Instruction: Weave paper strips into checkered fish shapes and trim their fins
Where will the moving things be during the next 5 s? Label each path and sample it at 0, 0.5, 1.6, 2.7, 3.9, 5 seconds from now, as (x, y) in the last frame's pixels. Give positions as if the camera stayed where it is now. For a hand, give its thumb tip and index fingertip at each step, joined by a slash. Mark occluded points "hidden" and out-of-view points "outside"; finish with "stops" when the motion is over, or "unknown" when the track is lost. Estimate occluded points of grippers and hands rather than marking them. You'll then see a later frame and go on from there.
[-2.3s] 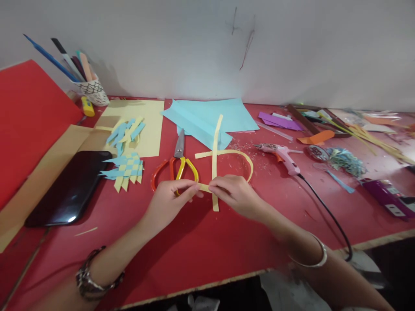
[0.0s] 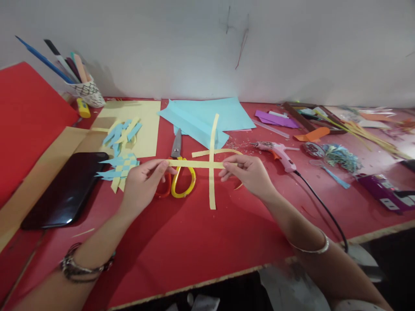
yellow paper strip: (196, 164) (200, 163) (201, 161) (180, 203) (137, 206) (137, 206)
yellow paper strip: (237, 152) (237, 152) (237, 152) (237, 152) (240, 177) (199, 222)
left hand: (167, 162)/(174, 170) (171, 167)/(172, 174) (168, 166)/(170, 176) (163, 213)/(178, 207) (248, 261)/(242, 218) (206, 183)/(219, 210)
right hand: (223, 164)/(223, 170) (225, 161)/(228, 168) (238, 158)/(241, 171) (230, 161)/(222, 155) (233, 150)/(223, 152) (222, 197)/(207, 190)

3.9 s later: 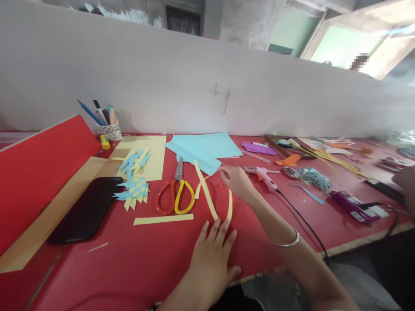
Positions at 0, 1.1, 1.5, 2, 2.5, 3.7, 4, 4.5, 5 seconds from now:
yellow paper strip: (230, 192) (201, 213) (200, 205) (197, 211) (201, 204) (199, 200) stops
left hand: (241, 267)/(235, 230) (204, 194)/(214, 217) (200, 207)/(201, 218) (200, 210)/(199, 225) (197, 207)/(193, 217) (200, 208)/(199, 206) (195, 200)/(195, 204) (195, 204)/(197, 212) (198, 207)/(199, 208)
right hand: (224, 172)/(217, 174) (215, 202)/(205, 199) (209, 203)/(212, 206) (202, 219)/(207, 224) (210, 206)/(218, 212) (202, 207)/(209, 216) (203, 208)/(209, 217) (206, 205)/(217, 212) (204, 207)/(215, 213)

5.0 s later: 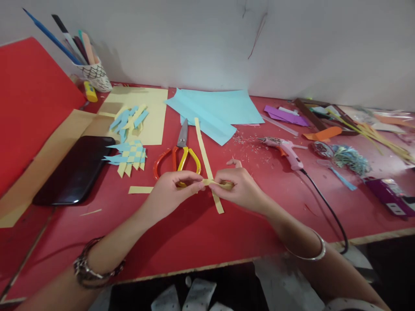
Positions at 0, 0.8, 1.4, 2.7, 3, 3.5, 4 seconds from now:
yellow paper strip: (207, 182) (208, 182) (211, 165) (204, 179) (203, 179) (206, 182) (203, 171)
left hand: (205, 184)/(205, 185) (204, 182)/(205, 188) (183, 164)/(185, 169) (199, 179)/(201, 184) (201, 179)/(205, 182) (202, 182)/(206, 187) (188, 166)/(192, 168)
right hand: (211, 184)/(225, 194) (208, 185)/(220, 193) (224, 167)/(231, 174) (208, 179)/(213, 189) (207, 180)/(212, 190) (205, 185)/(205, 191) (215, 175)/(215, 182)

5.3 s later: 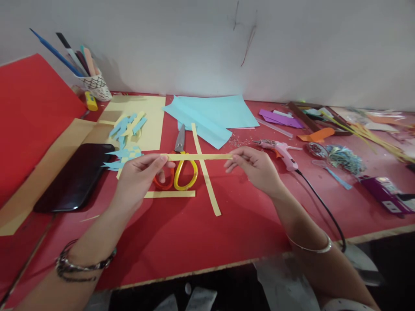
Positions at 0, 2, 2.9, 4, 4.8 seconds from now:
yellow paper strip: (198, 156) hidden (143, 204) stops
yellow paper strip: (204, 169) (203, 168) (227, 188) (194, 165) (220, 179)
right hand: (234, 157)/(231, 163) (222, 199)/(208, 196) (245, 197)/(250, 189) (204, 181)/(203, 183) (205, 177)/(194, 176)

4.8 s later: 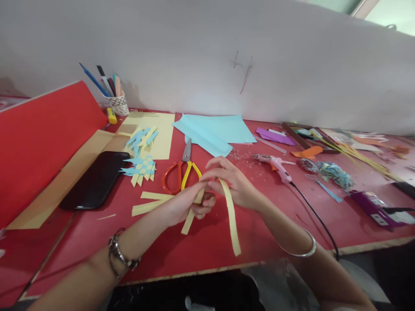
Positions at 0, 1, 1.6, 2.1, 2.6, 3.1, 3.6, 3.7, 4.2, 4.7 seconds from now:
yellow paper strip: (224, 183) (222, 189) (215, 183) (224, 179) (203, 194) (208, 184) (208, 194) (208, 195) (206, 185) (216, 187)
left hand: (211, 182)/(210, 201) (209, 190)/(206, 206) (205, 188)/(206, 203) (212, 202)/(225, 207) (202, 189)/(215, 193) (207, 187)/(208, 196) (210, 188)/(212, 204) (210, 188)/(213, 205) (209, 187)/(206, 199) (208, 193)/(209, 206)
right hand: (211, 181)/(202, 180) (229, 188)/(220, 187) (220, 180)/(221, 188) (222, 169)/(219, 171) (223, 175)/(205, 173) (215, 179)/(207, 176) (214, 183)/(199, 172) (213, 185)/(197, 174) (211, 185)/(198, 182) (233, 168)/(226, 170)

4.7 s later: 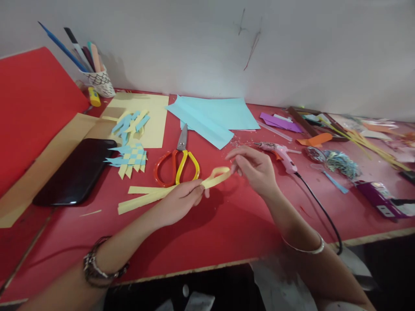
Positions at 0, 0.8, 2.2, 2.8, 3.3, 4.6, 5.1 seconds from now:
yellow paper strip: (215, 180) (214, 184) (206, 188) (206, 182) (205, 177) stops
left hand: (205, 187)/(206, 201) (204, 185)/(201, 200) (208, 191)/(207, 192) (203, 179)/(206, 179) (200, 173)/(199, 172) (203, 177)/(203, 172) (203, 175)/(203, 177)
right hand: (235, 159)/(227, 161) (213, 189)/(211, 182) (208, 189)/(223, 198) (209, 184)/(224, 193) (210, 180)/(226, 190) (206, 183)/(213, 193) (208, 181)/(213, 196)

